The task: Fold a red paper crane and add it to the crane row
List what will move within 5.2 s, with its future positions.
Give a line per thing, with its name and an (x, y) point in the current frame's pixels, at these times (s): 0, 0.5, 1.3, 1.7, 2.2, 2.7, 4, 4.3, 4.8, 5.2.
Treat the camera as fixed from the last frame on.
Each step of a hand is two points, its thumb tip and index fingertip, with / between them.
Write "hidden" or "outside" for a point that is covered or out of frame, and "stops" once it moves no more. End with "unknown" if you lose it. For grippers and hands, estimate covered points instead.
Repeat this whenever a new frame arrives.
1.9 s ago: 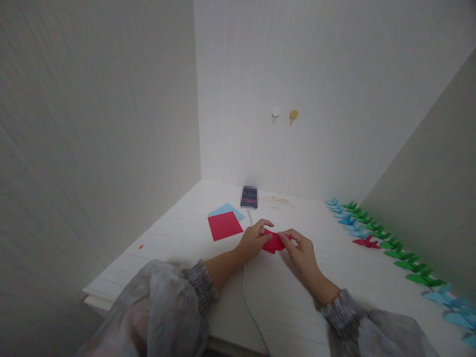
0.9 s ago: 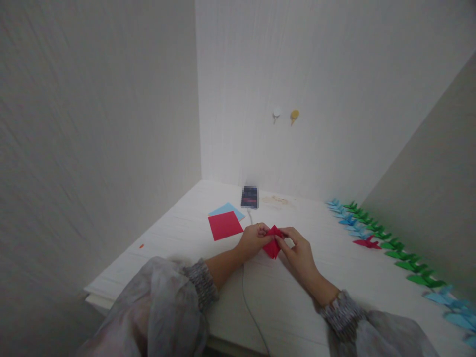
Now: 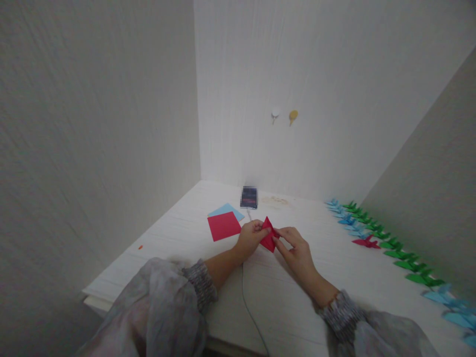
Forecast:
folded red paper: (269, 236) (270, 234) (271, 241) (273, 242) (274, 248) stops
left hand: (271, 229)/(269, 229) (271, 225)/(273, 230) (276, 232)/(272, 231) (281, 245)/(275, 233) (280, 250)/(276, 240) (279, 250)/(275, 246) (276, 253)/(278, 252) (279, 257)/(280, 255) (277, 252)/(277, 253) (278, 252)/(277, 254)
right hand: (276, 238)/(271, 230) (277, 239)/(269, 230) (277, 236)/(276, 234) (277, 237)/(277, 238) (277, 237)/(275, 238) (279, 235)/(277, 239) (281, 236)/(278, 235) (282, 235)/(281, 239) (279, 235)/(278, 236) (280, 234)/(280, 240)

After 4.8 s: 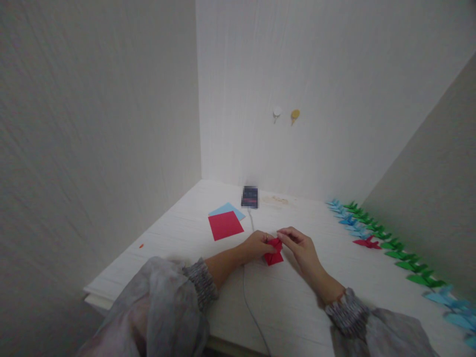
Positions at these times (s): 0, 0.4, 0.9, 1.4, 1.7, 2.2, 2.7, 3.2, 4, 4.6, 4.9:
folded red paper: (274, 251) (275, 251) (275, 252) (274, 248) (274, 249) (274, 250) (275, 251) (271, 242) (271, 239) (271, 241) (273, 243)
left hand: (278, 252)/(278, 253) (279, 252)/(278, 254) (281, 243)/(275, 253) (280, 240)/(279, 247) (280, 241)/(279, 249) (282, 247)/(273, 252) (283, 249)/(274, 254) (279, 236)/(270, 235) (275, 234)/(269, 231) (278, 235)/(271, 235) (278, 241)/(270, 228)
right hand: (280, 235)/(278, 236) (281, 234)/(281, 240) (282, 233)/(282, 241) (285, 233)/(284, 243) (282, 234)/(279, 239) (282, 233)/(281, 241) (284, 232)/(282, 240) (272, 239)/(275, 238) (270, 248)/(272, 239) (276, 238)/(275, 234) (277, 237)/(277, 240)

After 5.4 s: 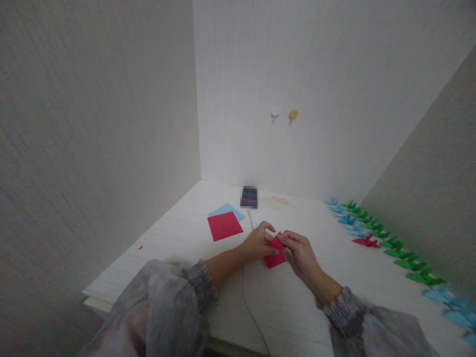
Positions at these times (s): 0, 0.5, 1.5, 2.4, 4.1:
folded red paper: (276, 252) (277, 253) (275, 246) (280, 244) (278, 242)

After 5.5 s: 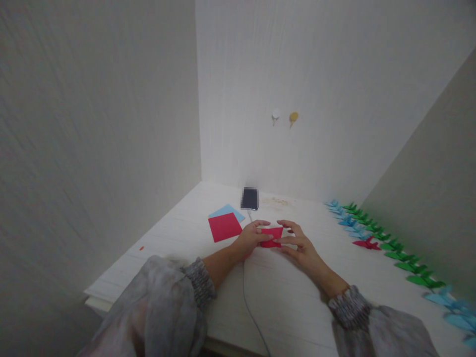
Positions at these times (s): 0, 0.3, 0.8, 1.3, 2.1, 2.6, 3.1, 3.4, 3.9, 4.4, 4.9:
left hand: (274, 237)/(270, 224) (274, 241)/(269, 221) (276, 246)/(273, 223) (275, 247)/(271, 222) (276, 247)/(271, 225) (275, 255)/(273, 227) (276, 252)/(274, 229) (278, 245)/(274, 229) stops
right hand: (279, 247)/(274, 243) (280, 241)/(279, 239) (279, 236)/(281, 241) (282, 234)/(284, 240) (281, 235)/(283, 240) (282, 235)/(285, 239) (283, 235)/(285, 240) (281, 237)/(283, 241) (281, 235)/(285, 238) (281, 233)/(288, 234) (280, 237)/(287, 228)

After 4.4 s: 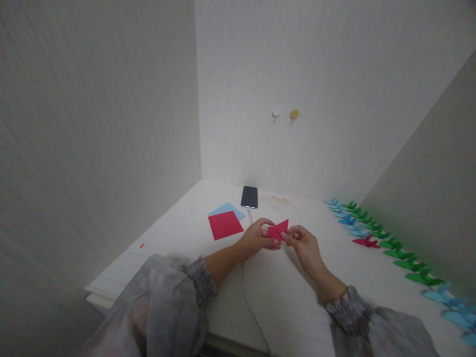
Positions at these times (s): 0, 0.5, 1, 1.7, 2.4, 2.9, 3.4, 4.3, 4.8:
folded red paper: (277, 231) (277, 230) (280, 234) (279, 229) (278, 242) (271, 241) (261, 231) stops
left hand: (280, 242)/(274, 226) (279, 241)/(271, 225) (281, 247)/(274, 227) (277, 235)/(270, 221) (274, 234)/(269, 224) (271, 229)/(266, 230) (258, 219)/(256, 215) (263, 230)/(267, 222) (264, 227)/(261, 224)
right hand: (282, 232)/(288, 233) (281, 236)/(288, 226) (286, 233)/(293, 224) (285, 231)/(293, 219) (277, 237)/(281, 237) (274, 214)/(273, 219) (249, 202)/(259, 200) stops

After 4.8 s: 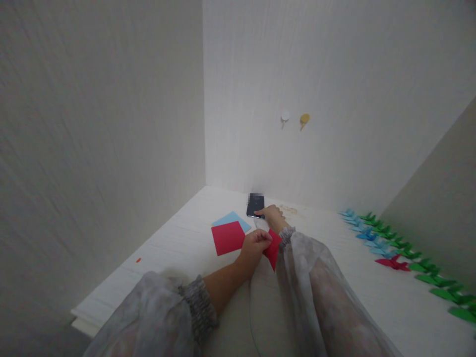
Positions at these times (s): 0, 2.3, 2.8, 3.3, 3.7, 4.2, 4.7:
left hand: (273, 242)/(270, 239) (272, 242)/(269, 241) (272, 237)/(271, 239) (276, 240)/(268, 229) (274, 237)/(271, 238) stops

